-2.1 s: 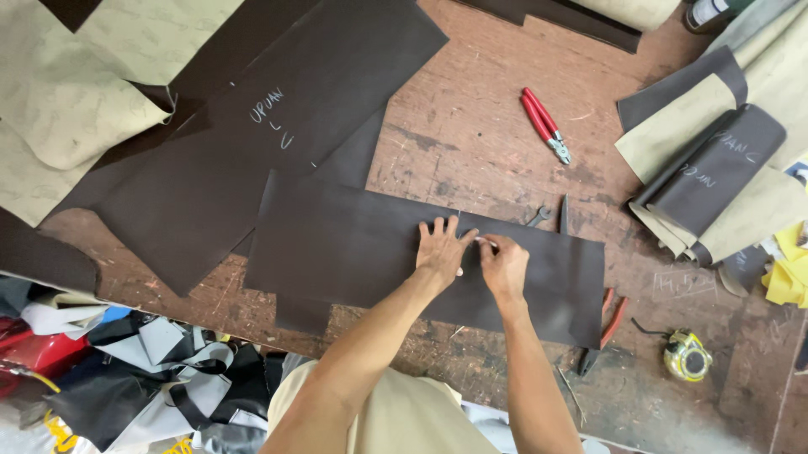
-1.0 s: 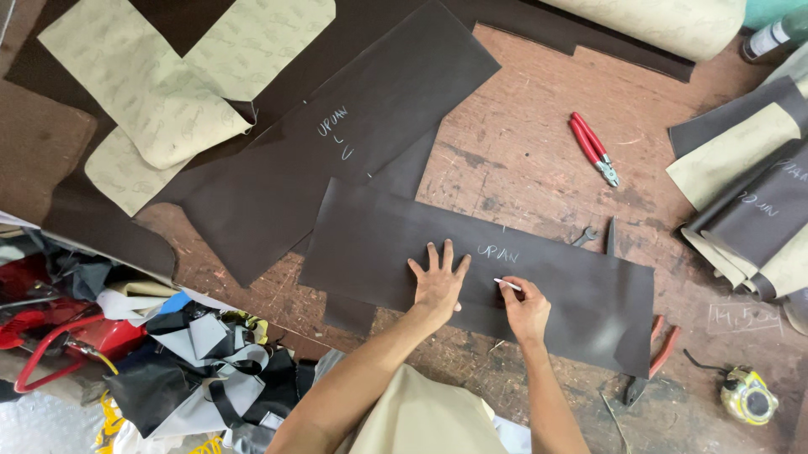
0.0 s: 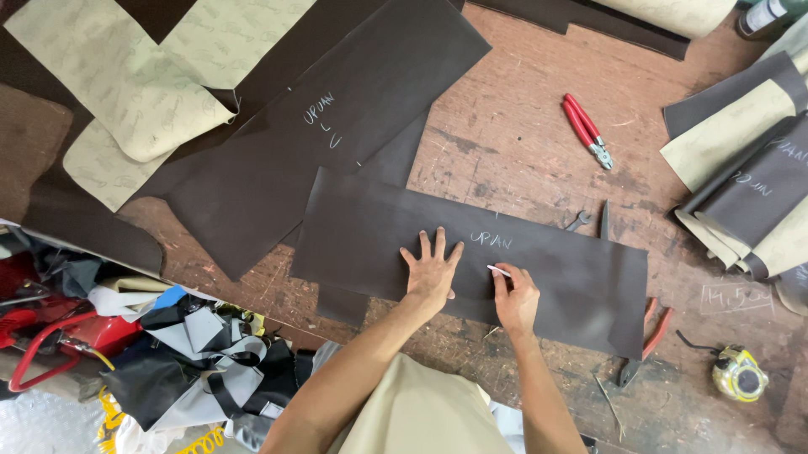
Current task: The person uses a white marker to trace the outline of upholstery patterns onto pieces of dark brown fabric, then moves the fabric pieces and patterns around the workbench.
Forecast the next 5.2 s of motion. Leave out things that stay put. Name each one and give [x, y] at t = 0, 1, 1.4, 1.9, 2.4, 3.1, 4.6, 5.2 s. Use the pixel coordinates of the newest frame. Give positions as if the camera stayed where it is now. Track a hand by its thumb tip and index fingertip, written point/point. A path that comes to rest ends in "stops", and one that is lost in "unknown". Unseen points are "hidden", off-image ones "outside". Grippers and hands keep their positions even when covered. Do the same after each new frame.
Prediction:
white marker: [497, 270] [488, 260] [488, 265] [487, 275] [494, 283] [665, 339] [601, 318] [772, 382]
brown fabric panel marked UPUAN L C with beige backing: [324, 129] [324, 129] [324, 129] [324, 129] [324, 129] [331, 135] [351, 257] [448, 248]
left hand: [450, 299]/[459, 242] [464, 297]/[475, 242] [463, 297]/[472, 241] [461, 300]/[471, 242] [462, 300]/[472, 241] [243, 241]/[194, 252] [320, 279]/[333, 242] [274, 244]/[289, 199]
right hand: [496, 270]/[499, 264] [484, 261]/[487, 262] [489, 264]/[490, 261] [485, 271]/[487, 267] [494, 281]/[496, 279] [638, 320]/[677, 326] [576, 295]/[584, 290] [724, 340]/[761, 343]

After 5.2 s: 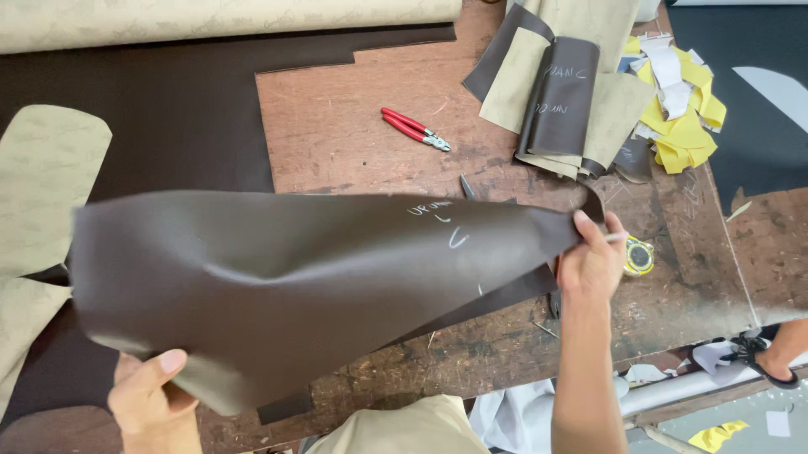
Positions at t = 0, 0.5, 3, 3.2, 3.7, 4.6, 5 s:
white marker: [614, 237] [571, 218] [655, 125] [660, 119] [528, 164] [568, 162] [596, 143]
brown fabric panel marked UPUAN L C with beige backing: [341, 271] [387, 273] [392, 273] [392, 273] [392, 273] [393, 243] [376, 200]
folded brown fabric pieces with white lettering: [561, 101] [561, 101] [571, 114] [572, 113] [537, 92] stops
left hand: [172, 359]/[170, 309] [256, 324]/[229, 333] [311, 254]/[289, 252] [335, 249]/[313, 243] [254, 303]/[211, 307] [214, 285]/[198, 281] [166, 275]/[143, 271]
right hand: [573, 226]/[596, 214] [547, 208]/[560, 207] [639, 114]/[641, 125] [643, 108]/[649, 109] [513, 166]/[524, 156] [547, 166]/[550, 164] [569, 148]/[571, 145]

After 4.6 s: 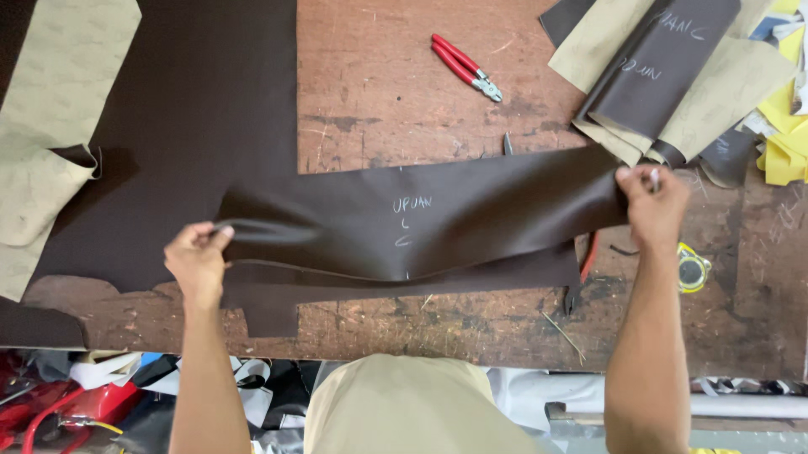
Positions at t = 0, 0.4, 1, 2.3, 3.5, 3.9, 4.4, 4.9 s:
white marker: [654, 178] [698, 167] [590, 258] [602, 234] [602, 261] [599, 276] [599, 251] [592, 227]
brown fabric panel marked UPUAN L C with beige backing: [414, 223] [399, 178] [399, 245] [399, 222] [404, 253] [404, 277] [401, 264] [399, 242]
left hand: [225, 231]/[213, 224] [172, 220]/[152, 212] [248, 276]/[221, 279] [221, 234]/[209, 227] [231, 289]/[213, 283] [235, 299]/[223, 297] [227, 275]/[217, 271] [223, 250]/[217, 245]
right hand: [623, 176]/[628, 174] [658, 164]/[662, 161] [561, 258]/[582, 253] [577, 226]/[595, 227] [578, 263]/[594, 262] [572, 279]/[591, 276] [572, 248]/[589, 247] [569, 222]/[581, 223]

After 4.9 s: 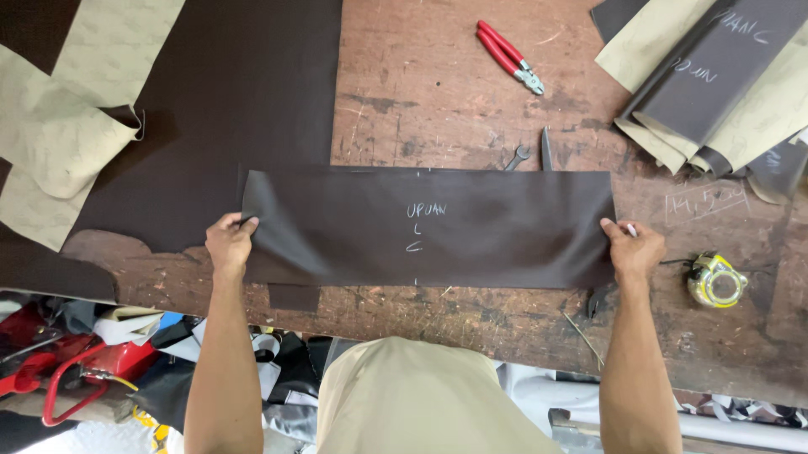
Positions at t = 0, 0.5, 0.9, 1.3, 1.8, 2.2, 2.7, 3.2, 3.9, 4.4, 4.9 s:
white marker: [631, 230] [633, 231] [639, 233] [632, 223] [638, 226] [537, 215] hidden hidden [625, 237] [631, 238] [637, 257]
brown fabric panel marked UPUAN L C with beige backing: [427, 228] [428, 224] [430, 225] [432, 216] [438, 218] [456, 223] [398, 211] [341, 101] [419, 244] [410, 241] [419, 241]
left hand: [255, 220]/[249, 214] [258, 218]/[247, 217] [261, 221]/[247, 219] [262, 216]/[249, 213] [264, 214]/[250, 213] [361, 220]/[354, 210] [430, 308]/[355, 230] [181, 237]/[163, 234] [366, 299]/[374, 274] [337, 287]/[327, 255] [289, 254]/[235, 247]
right hand: [607, 222]/[620, 225] [608, 224]/[622, 227] [612, 227]/[628, 229] [608, 217]/[625, 224] [612, 218]/[625, 223] [509, 230]/[515, 209] [391, 174]/[385, 154] [688, 20]/outside [606, 234]/[621, 231] [617, 234]/[630, 233] [615, 249]/[639, 243]

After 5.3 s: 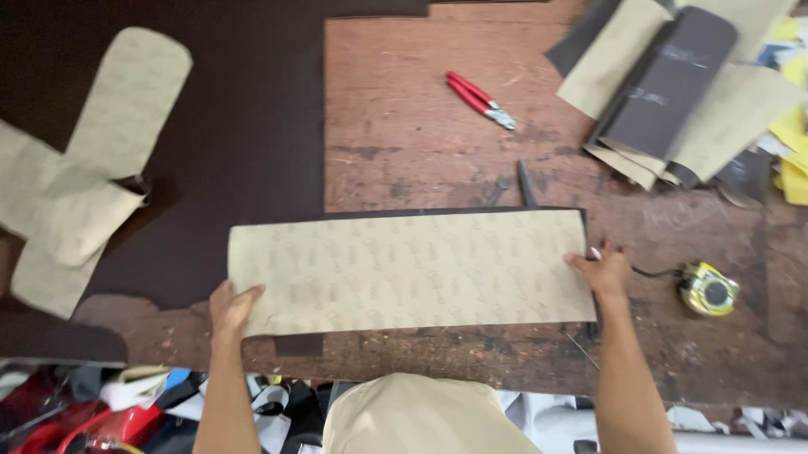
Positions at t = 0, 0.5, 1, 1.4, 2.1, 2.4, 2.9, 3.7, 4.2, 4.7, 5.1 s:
white marker: [596, 253] [505, 216] [496, 212] [502, 210] [494, 217] [499, 225] [506, 227] [513, 235] [508, 241] [515, 235] [517, 229]
brown fabric panel marked UPUAN R C: [410, 213] [332, 187] [274, 139] stops
brown fabric panel marked UPUAN L C with beige backing: [410, 274] [317, 248] [304, 240] [298, 238] [301, 241] [305, 242] [310, 242] [321, 241] stops
left hand: [266, 287]/[252, 282] [168, 273]/[144, 278] [147, 263]/[137, 261] [156, 265]/[148, 268] [154, 268]/[145, 269] [151, 268]/[143, 268] [151, 270]/[142, 270] [149, 260]/[140, 263] [148, 258]/[141, 260] [152, 259]/[147, 262] [155, 264]/[150, 265]
right hand: [565, 255]/[597, 249] [491, 216]/[506, 220] [476, 210]/[490, 212] [487, 203]/[501, 210] [475, 215]/[496, 213] [475, 219]/[489, 219] [477, 221]/[493, 220] [485, 229]/[500, 230] [479, 234]/[494, 232] [487, 230]/[499, 227] [490, 228]/[501, 223]

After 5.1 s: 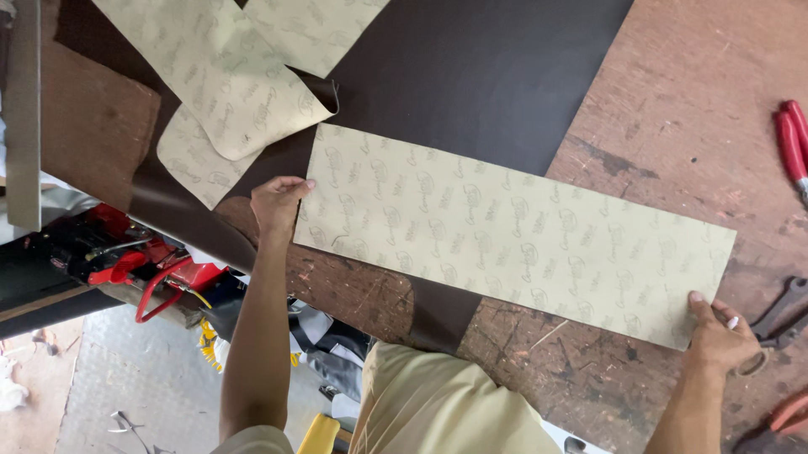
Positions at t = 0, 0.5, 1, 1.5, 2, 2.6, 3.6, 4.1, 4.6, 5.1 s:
white marker: [734, 322] [742, 311] [742, 316] [747, 331] [713, 383] [748, 312] [730, 308] [721, 316] [723, 313] [739, 308]
brown fabric panel marked UPUAN L C with beige backing: [508, 235] [508, 228] [488, 230] [494, 235] [471, 280] [494, 232] [507, 226] [520, 231] [516, 225] [507, 221]
left hand: [312, 183]/[304, 181] [314, 185]/[306, 183] [306, 191]/[296, 188] [310, 197]/[302, 196] [302, 234]/[308, 227] [314, 185]/[320, 180] [313, 179]/[307, 177] [323, 164]/[316, 160] [323, 161]/[315, 158] [319, 168]/[310, 164]
right hand: [694, 300]/[710, 301] [704, 286]/[718, 290] [715, 292]/[723, 294] [725, 307]/[735, 309] [691, 360]/[698, 362] [729, 293]/[741, 297] [710, 286]/[719, 290] [695, 293]/[705, 297] [698, 290]/[707, 294] [712, 285]/[722, 287]

